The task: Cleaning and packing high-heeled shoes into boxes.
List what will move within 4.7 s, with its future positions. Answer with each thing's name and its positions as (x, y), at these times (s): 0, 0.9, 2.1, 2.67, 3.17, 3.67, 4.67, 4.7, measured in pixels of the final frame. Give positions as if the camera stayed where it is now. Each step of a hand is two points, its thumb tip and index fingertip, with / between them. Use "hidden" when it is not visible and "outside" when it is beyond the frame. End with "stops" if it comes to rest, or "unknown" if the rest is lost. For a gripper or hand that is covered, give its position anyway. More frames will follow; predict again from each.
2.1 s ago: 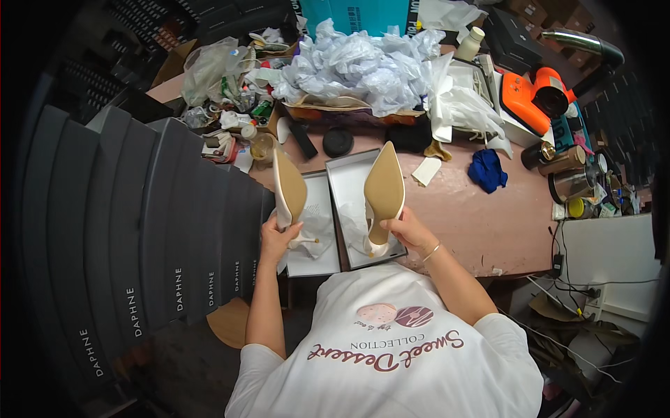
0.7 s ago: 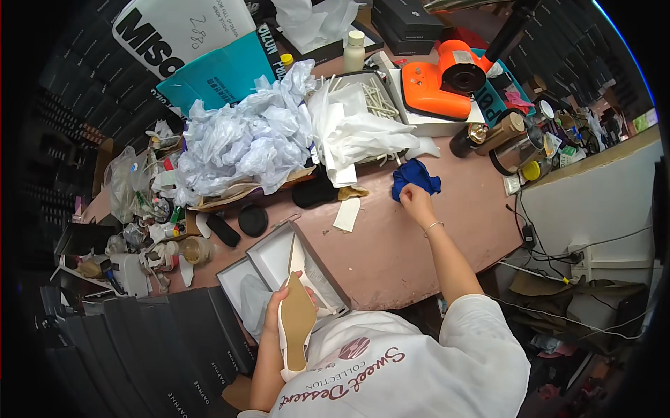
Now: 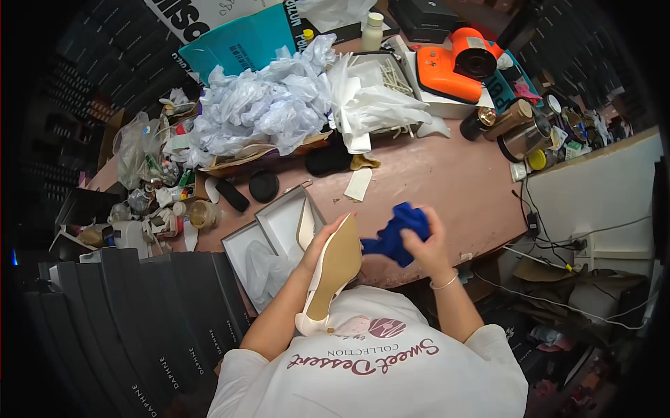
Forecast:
white high-heeled shoe: (335, 270) (329, 295) (284, 287) (259, 265) stops
white high-heeled shoe: (307, 226) (307, 226) (307, 226) (307, 226) (288, 262) (325, 287) (322, 288) (323, 293)
blue cloth: (400, 234) (331, 272) (390, 227) (392, 243) (376, 254) (359, 259) (318, 234) (319, 247)
left hand: (335, 223)/(356, 215) (328, 252)/(335, 241) (260, 256)/(308, 239) (299, 247)/(278, 224) (284, 252)/(309, 239) (313, 247)/(340, 246) (301, 244)/(321, 240) (300, 245)/(319, 241)
right hand: (399, 233)/(402, 214) (320, 290)/(311, 268) (387, 212)/(388, 197) (387, 229)/(389, 216) (360, 236)/(357, 212) (325, 236)/(328, 222) (309, 249)/(300, 225) (308, 259)/(299, 236)

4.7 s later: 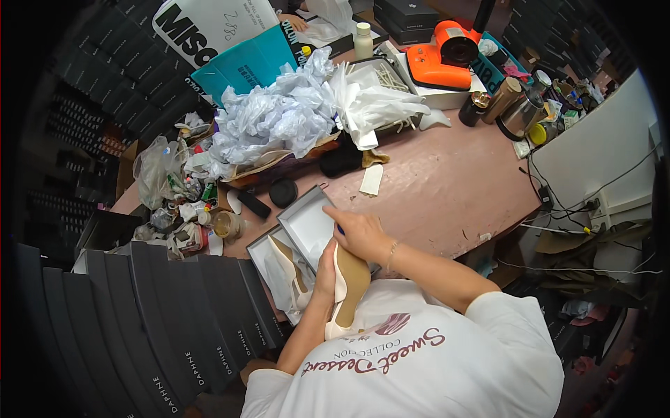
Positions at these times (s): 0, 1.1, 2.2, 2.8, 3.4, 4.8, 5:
white high-heeled shoe: (349, 282) (349, 273) (337, 253) (331, 258) (324, 281) (313, 287) (310, 280)
blue cloth: (340, 229) (351, 206) (405, 156) stops
yellowish cleaning rag: (374, 158) (374, 158) (374, 158) (382, 179) (353, 228) (262, 256) (307, 195)
left hand: (322, 236)/(340, 232) (336, 235)/(354, 226) (317, 236)/(342, 223) (313, 239)/(333, 228) (304, 258)/(327, 241) (290, 264)/(309, 254) (285, 260)/(316, 247)
right hand: (331, 247)/(321, 224) (348, 207)/(341, 189) (396, 149)/(395, 139) (392, 179)/(384, 176) (352, 218)/(347, 222) (278, 257)/(263, 251) (309, 202)/(303, 191)

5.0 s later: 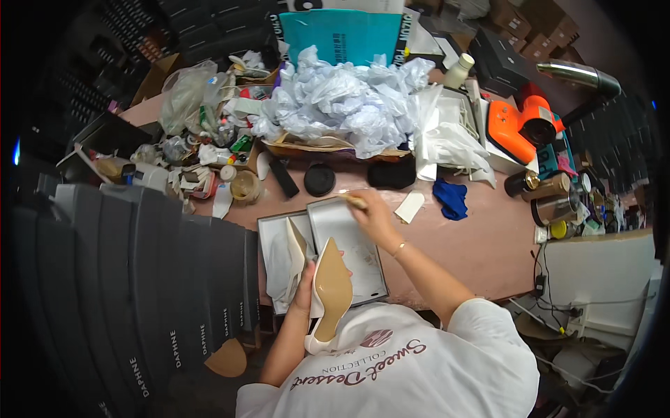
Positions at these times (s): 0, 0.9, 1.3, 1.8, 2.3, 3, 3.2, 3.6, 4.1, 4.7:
white high-heeled shoe: (331, 291) (308, 298) (307, 300) (310, 302) (304, 303) (355, 305) (347, 288) (350, 297) (349, 304) (345, 295)
yellowish cleaning rag: (354, 200) (234, 179) (251, 155) (315, 178) (238, 178) (365, 260) (342, 298) (358, 241) (364, 262) (340, 317)
clear plastic bottle with white cap: (244, 184) (246, 190) (241, 178) (266, 178) (247, 191) (248, 184) stops
left hand: (308, 258)/(339, 254) (280, 276)/(306, 266) (280, 279)/(305, 268) (283, 279)/(310, 268) (275, 282)/(300, 268) (348, 261)/(371, 261) (340, 254)/(366, 260) (334, 257)/(359, 258) (345, 267)/(366, 266) (333, 266)/(362, 271)
right hand: (353, 207)/(352, 194) (244, 179)/(229, 171) (259, 160)/(245, 139) (305, 173)/(309, 170) (247, 182)/(234, 168) (356, 290)/(362, 284) (345, 295)/(352, 290) (346, 273)/(356, 266) (355, 291)/(365, 288) (346, 296)/(354, 291)

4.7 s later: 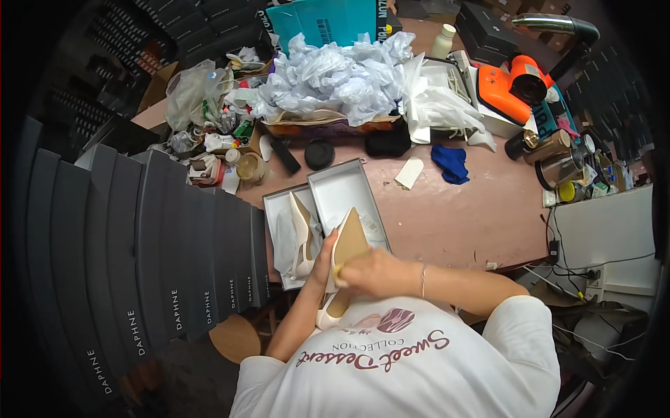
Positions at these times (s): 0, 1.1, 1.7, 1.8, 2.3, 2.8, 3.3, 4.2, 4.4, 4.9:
white high-heeled shoe: (301, 231) (301, 231) (301, 231) (301, 231) (301, 231) (302, 231) (302, 223) (328, 257) (337, 262) (332, 259)
white high-heeled shoe: (348, 259) (333, 224) (344, 220) (348, 230) (350, 225) (335, 222) stops
yellowish cleaning rag: (339, 275) (398, 187) (336, 254) (337, 230) (334, 249) (380, 179) (354, 178) (326, 198) (320, 203) (348, 190)
left hand: (331, 228)/(362, 233) (321, 221)/(359, 212) (322, 222)/(354, 217) (326, 220)/(357, 218) (325, 219)/(352, 215) (308, 258)/(298, 246) (298, 258)/(301, 244) (314, 227)/(343, 225) (314, 233)/(345, 234) (309, 232)/(341, 224)
right hand: (345, 255)/(352, 250) (388, 185)/(393, 189) (345, 269)/(355, 264) (341, 248)/(353, 244) (340, 232)/(351, 228) (381, 159)/(375, 171) (347, 171)/(346, 177) (322, 227)/(309, 208) (323, 226)/(309, 204) (327, 248)/(315, 233)

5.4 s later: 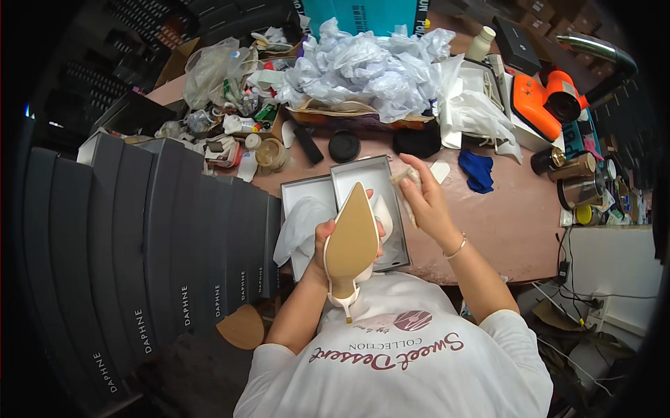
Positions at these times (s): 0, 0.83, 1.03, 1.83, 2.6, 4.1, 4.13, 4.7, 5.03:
white high-heeled shoe: (351, 245) (343, 250) (328, 244) (310, 252) (315, 262) (345, 269) (343, 265) (344, 261) (348, 261)
yellowish cleaning rag: (407, 182) (371, 180) (362, 179) (254, 148) (304, 121) hidden hidden hidden (328, 194)
clear plastic bottle with white cap: (269, 152) (269, 152) (269, 152) (265, 160) (272, 143) (293, 144) stops
left hand: (327, 221)/(369, 194) (323, 220)/(355, 205) (301, 219)/(329, 195) (288, 236)/(310, 217) (295, 242)/(319, 224) (335, 224)/(364, 226) (333, 223)/(361, 224) (332, 223)/(361, 219) (320, 221)/(364, 222)
right hand: (402, 184)/(399, 162) (351, 215)/(339, 195) (366, 162)/(352, 159) (265, 154)/(247, 143) (296, 128)/(294, 111) (336, 258)/(354, 252) (334, 258)/(352, 253) (313, 245)/(334, 239) (322, 204)/(339, 203)

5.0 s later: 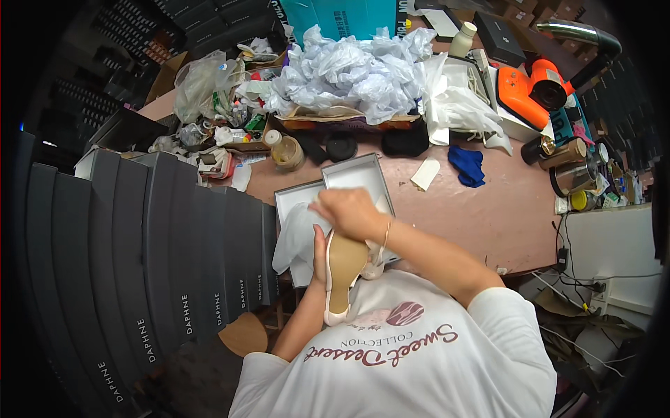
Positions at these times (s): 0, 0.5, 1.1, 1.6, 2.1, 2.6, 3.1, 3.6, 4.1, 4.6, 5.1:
white high-heeled shoe: (343, 263) (345, 268) (343, 270) (342, 265) (335, 260) (310, 223) (310, 216) stops
white high-heeled shoe: (375, 256) (375, 256) (375, 256) (375, 256) (375, 256) (375, 256) (379, 235) (364, 234) (366, 270) (357, 255) (356, 267)
yellowish cleaning rag: (319, 199) (346, 218) (333, 210) (323, 204) (363, 211) (403, 219) (433, 229) (442, 192) (376, 185) (424, 216) (354, 248)
left hand: (314, 225)/(357, 224) (330, 228)/(359, 221) (318, 234)/(348, 227) (304, 229)/(353, 223) (318, 225)/(351, 209) (263, 206)/(309, 155) (379, 244)/(367, 236) (338, 259)/(340, 266) (353, 224)/(389, 232) (327, 227)/(378, 209) (335, 224)/(368, 218)
right hand: (314, 208)/(331, 206) (336, 227)/(355, 223) (314, 257)/(324, 248) (313, 211)/(327, 209) (342, 220)/(361, 216) (393, 216)/(401, 224) (437, 205)/(432, 222) (451, 169)/(439, 177) (374, 154)/(368, 171) (428, 194)/(421, 205) (350, 255)/(372, 253)

